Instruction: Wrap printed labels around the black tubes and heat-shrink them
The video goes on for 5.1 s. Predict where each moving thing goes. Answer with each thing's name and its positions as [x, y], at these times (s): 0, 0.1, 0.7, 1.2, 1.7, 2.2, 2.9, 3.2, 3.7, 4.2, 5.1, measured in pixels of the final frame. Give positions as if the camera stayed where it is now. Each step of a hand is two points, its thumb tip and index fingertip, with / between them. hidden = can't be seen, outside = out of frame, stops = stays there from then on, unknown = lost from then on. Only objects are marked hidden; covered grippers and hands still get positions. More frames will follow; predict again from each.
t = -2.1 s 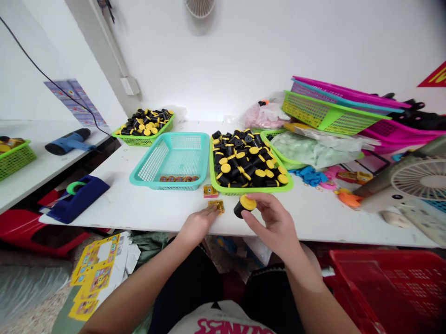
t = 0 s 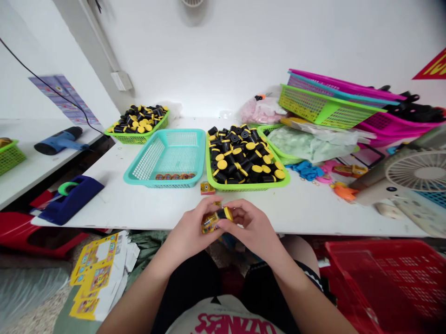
black tube with yellow cap: [222, 215] [224, 215] [219, 217] [214, 222] [215, 224] [198, 209] [172, 191] [163, 185] [150, 177] stops
black tube with yellow cap: hidden hidden hidden hidden hidden hidden [262, 179] [265, 187] [268, 191] [262, 194] [237, 215]
yellow printed label sleeve: [210, 222] [210, 218] [218, 229] [211, 228] [212, 231] [198, 213] [172, 193] [163, 186] [150, 177] stops
yellow printed label sleeve: hidden hidden hidden hidden hidden hidden hidden hidden [213, 222] [209, 207] [224, 224]
left hand: [224, 227]/[223, 199] [222, 225]/[219, 198] [219, 223]/[202, 204] [231, 231]/[216, 210] [226, 232]/[213, 208] [206, 209]/[203, 200] [158, 178]/[153, 175] [167, 167]/[165, 171] [207, 236]/[217, 226] [207, 211]/[214, 208] [218, 220]/[229, 208]
right hand: [219, 223]/[225, 210] [219, 224]/[225, 210] [228, 230]/[214, 209] [217, 235]/[211, 220] [221, 231]/[217, 225] [209, 224]/[210, 201] [260, 186]/[261, 171] [264, 196]/[273, 179] [271, 198]/[279, 198] [265, 203]/[274, 201] [238, 209]/[236, 205]

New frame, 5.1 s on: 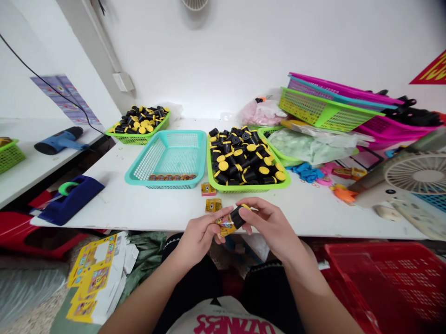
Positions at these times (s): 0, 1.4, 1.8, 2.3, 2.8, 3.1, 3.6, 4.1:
black tube with yellow cap: [239, 216] [221, 218] [217, 223] [218, 225] [218, 222] [218, 222] [220, 215] [190, 161]
yellow printed label sleeve: [226, 225] [219, 224] [216, 226] hidden hidden hidden [215, 222] hidden
left hand: [220, 221]/[230, 209] [234, 227]/[219, 191] [232, 234]/[222, 192] [232, 238]/[228, 195] [233, 236]/[223, 197] [233, 234]/[222, 197] [229, 226]/[227, 203] [197, 160]/[194, 159]
right hand: [239, 210]/[237, 206] [227, 234]/[223, 213] [224, 239]/[219, 222] [218, 240]/[218, 227] [220, 241]/[217, 222] [221, 243]/[218, 225] [221, 236]/[221, 217] [259, 173]/[261, 168]

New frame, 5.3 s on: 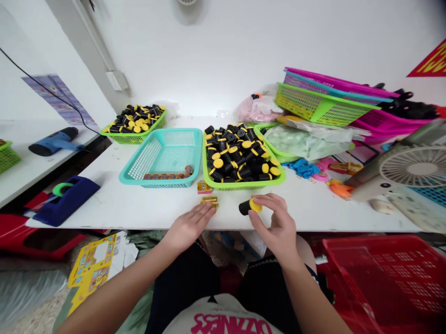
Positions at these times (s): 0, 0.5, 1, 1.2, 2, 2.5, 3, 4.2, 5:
black tube with yellow cap: [250, 206] [254, 203] [240, 214] [239, 218] [222, 211] [218, 220] [215, 232] hidden [180, 170]
black tube with yellow cap: hidden hidden hidden hidden hidden hidden hidden [265, 169] [256, 200]
yellow printed label sleeve: [210, 204] [216, 210] [225, 221] [227, 224] [218, 215] [216, 224] [214, 238] hidden [180, 170]
left hand: [200, 221]/[213, 212] [215, 208]/[214, 206] [220, 220]/[226, 212] [222, 224]/[230, 212] [231, 219]/[208, 187] [227, 225]/[219, 198] [232, 250]/[233, 211] [187, 163]/[183, 158] [203, 214]/[215, 197]
right hand: [251, 214]/[254, 203] [258, 209]/[262, 191] [247, 208]/[239, 201] [241, 218]/[237, 206] [227, 233]/[230, 207] [222, 233]/[215, 216] [219, 248]/[218, 233] [261, 168]/[260, 160] [262, 208]/[263, 196]

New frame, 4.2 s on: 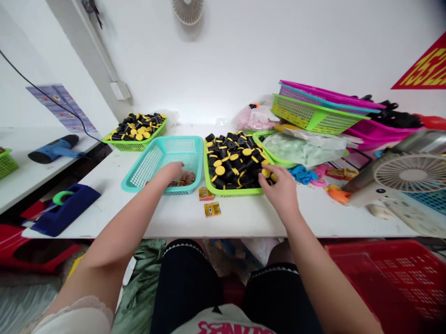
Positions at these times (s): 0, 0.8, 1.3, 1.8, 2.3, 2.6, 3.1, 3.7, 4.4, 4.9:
black tube with yellow cap: [267, 175] [260, 207] [251, 215] [238, 223] [227, 218] [224, 215] [222, 225] [223, 225] [184, 183] [180, 180]
yellow printed label sleeve: [213, 210] [214, 212] [220, 229] [223, 230] [217, 223] [220, 221] [221, 230] [222, 232] [183, 188] [180, 182]
left hand: [189, 170]/[185, 164] [206, 222]/[218, 203] [222, 229]/[220, 214] [216, 232]/[214, 201] [227, 229]/[209, 191] [230, 224]/[207, 190] [240, 236]/[233, 206] [234, 232]/[219, 198] [193, 187]/[188, 181] [182, 176]/[178, 174]
right hand: [263, 175]/[262, 166] [266, 214]/[267, 203] [259, 216]/[258, 203] [243, 218]/[238, 210] [229, 223]/[229, 211] [224, 234]/[224, 212] [225, 241]/[222, 221] [227, 236]/[221, 225] [262, 186]/[265, 173] [275, 176]/[282, 173]

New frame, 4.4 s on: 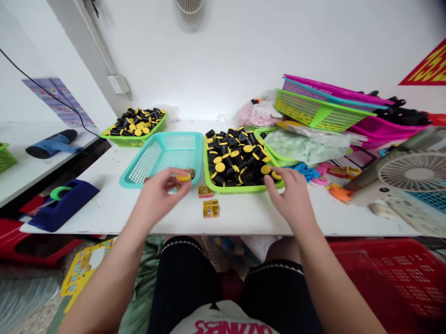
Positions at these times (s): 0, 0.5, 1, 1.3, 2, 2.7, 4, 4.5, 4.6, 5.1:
black tube with yellow cap: [183, 180] [178, 176] [175, 173] stops
black tube with yellow cap: [276, 176] [279, 176] [281, 198] [269, 208] [262, 216] [251, 235] [222, 216] [217, 220] [219, 222] [218, 226]
yellow printed label sleeve: [181, 185] [178, 178] [175, 173] stops
yellow printed label sleeve: hidden [211, 209] [211, 206] [208, 217] [216, 218] [225, 236] [216, 219] [215, 224] [217, 226] [214, 231]
left hand: [192, 184]/[187, 178] [181, 173]/[177, 171] [218, 231]/[217, 214] [199, 234]/[216, 223] [219, 217]/[217, 216] [217, 233]/[230, 223] [230, 221]/[196, 184] [232, 229]/[222, 200] [232, 232]/[222, 199] [229, 236]/[223, 205]
right hand: [263, 183]/[267, 171] [276, 173]/[283, 171] [284, 202]/[287, 189] [271, 212]/[272, 199] [264, 224]/[268, 207] [256, 233]/[250, 220] [227, 231]/[226, 214] [220, 236]/[217, 220] [220, 237]/[217, 222] [222, 242]/[218, 227]

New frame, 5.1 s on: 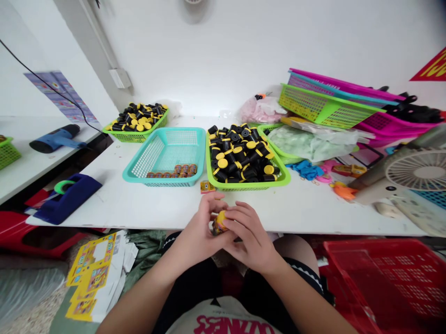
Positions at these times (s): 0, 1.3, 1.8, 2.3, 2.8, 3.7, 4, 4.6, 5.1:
black tube with yellow cap: [220, 222] [170, 164] [172, 161] [174, 158] stops
black tube with yellow cap: hidden [226, 166] [257, 194] [253, 224] [253, 184] [241, 148] [254, 148] [239, 162] [231, 169]
yellow printed label sleeve: [217, 226] [170, 166] [172, 162] [174, 158] stops
yellow printed label sleeve: hidden [213, 203] [213, 203] [213, 200] [214, 191] [217, 145] [228, 157] [228, 164] [225, 168]
left hand: [231, 232]/[226, 200] [176, 163]/[172, 160] [180, 159]/[180, 156] [208, 212]/[220, 204] [212, 194]/[217, 193] [215, 150]/[210, 151] [225, 159]/[223, 170] [224, 168]/[229, 163] [231, 178]/[229, 163]
right hand: [224, 238]/[221, 223] [223, 167]/[222, 159] [258, 202]/[262, 189] [256, 229]/[258, 216] [255, 188]/[257, 174] [241, 150]/[244, 144] [259, 150]/[258, 141] [243, 158]/[239, 155] [234, 173]/[233, 162]

